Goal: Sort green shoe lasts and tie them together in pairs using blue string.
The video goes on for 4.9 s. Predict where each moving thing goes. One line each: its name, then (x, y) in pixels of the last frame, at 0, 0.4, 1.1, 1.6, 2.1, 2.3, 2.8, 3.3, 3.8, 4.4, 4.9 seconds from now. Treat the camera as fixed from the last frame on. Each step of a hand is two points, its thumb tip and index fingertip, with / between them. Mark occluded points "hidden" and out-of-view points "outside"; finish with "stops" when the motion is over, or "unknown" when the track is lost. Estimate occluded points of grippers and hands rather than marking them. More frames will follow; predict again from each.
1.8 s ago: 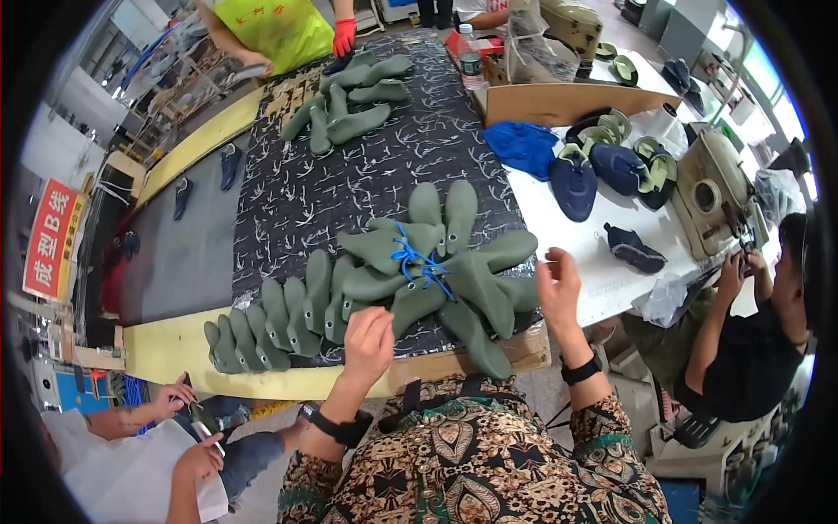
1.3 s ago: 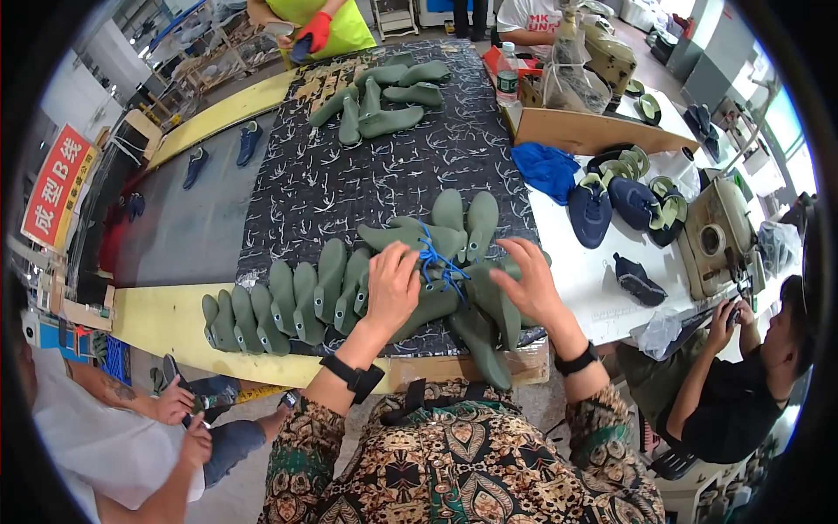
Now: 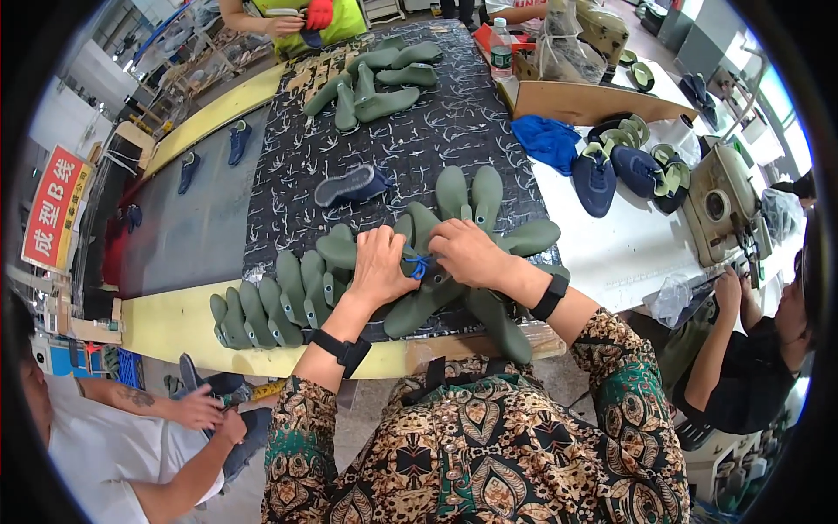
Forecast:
blue string: (418, 266) (411, 256) (433, 257) (428, 240) (419, 251) (412, 255) (410, 224) (405, 235) (388, 222) (400, 238) (428, 106)
bundle of green shoe lasts: (452, 262) (454, 258) (458, 260) (452, 266) (453, 262) (451, 260) (459, 246) (459, 246) (452, 250) (435, 261) (421, 195)
left hand: (411, 277)/(404, 242) (407, 270)/(407, 231) (423, 268)/(425, 229) (409, 259)/(415, 237) (411, 255)/(413, 241) (413, 242)/(415, 244) (374, 170)/(379, 194) (326, 155)/(326, 157) (264, 115)/(271, 129) (357, 286)/(357, 282) (411, 312)/(395, 291)
right hand: (440, 262)/(434, 253) (426, 266)/(426, 260) (457, 250)/(473, 282) (463, 155)/(455, 177) (450, 254)/(450, 239) (438, 256)/(424, 236) (425, 234)/(415, 242) (431, 297)/(454, 306) (481, 249)/(487, 237) (431, 178)/(440, 209) (452, 42)/(471, 68)

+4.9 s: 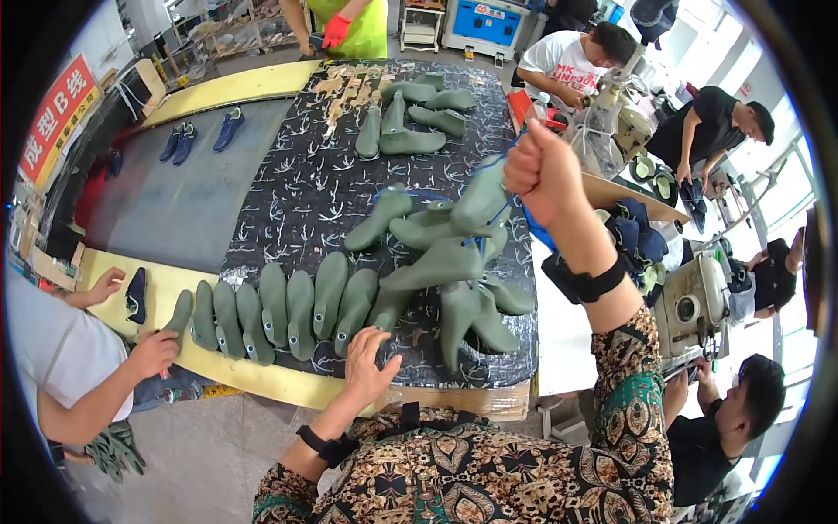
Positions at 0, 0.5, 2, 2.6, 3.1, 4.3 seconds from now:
blue string: (487, 177) (434, 234) (426, 285) (412, 298) (409, 343) (431, 311)
bundle of green shoe lasts: (458, 262) (436, 258) (453, 277) (448, 284) (443, 288) (443, 278)
left hand: (396, 357)/(385, 333) (394, 359)/(388, 345) (405, 285)/(413, 296) (377, 324)/(404, 329) (369, 387)/(366, 382) (411, 290)/(412, 287)
right hand: (527, 122)/(538, 156) (474, 248)/(478, 252) (446, 342)/(452, 333) (434, 334)/(441, 333) (430, 349)/(443, 349) (449, 349)/(445, 351)

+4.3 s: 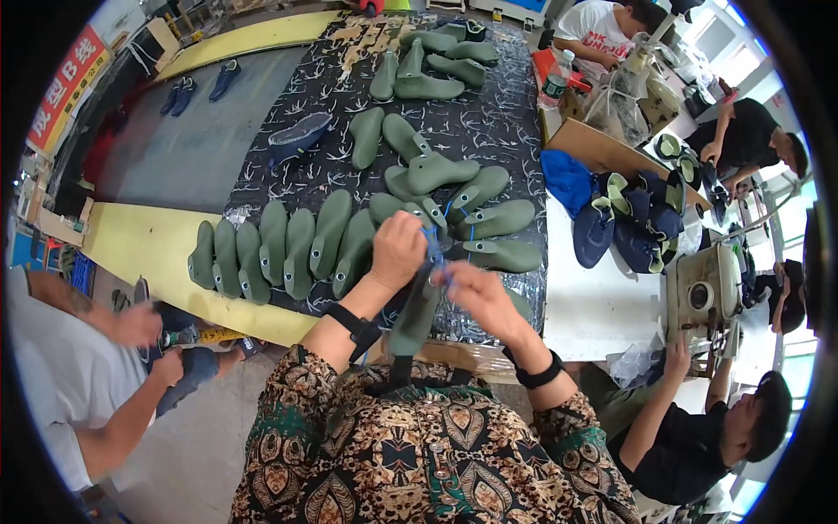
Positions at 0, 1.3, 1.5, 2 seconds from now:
blue string: (436, 255) (405, 279) (408, 278) (518, 192)
bundle of green shoe lasts: (452, 229) (452, 229) (452, 229) (454, 183)
left hand: (417, 233)/(418, 229) (313, 377)/(312, 381) (334, 374)/(333, 373) (345, 353)/(343, 333)
right hand: (451, 297)/(447, 299) (467, 230)/(477, 239) (474, 205)/(470, 218) (529, 74)/(549, 104)

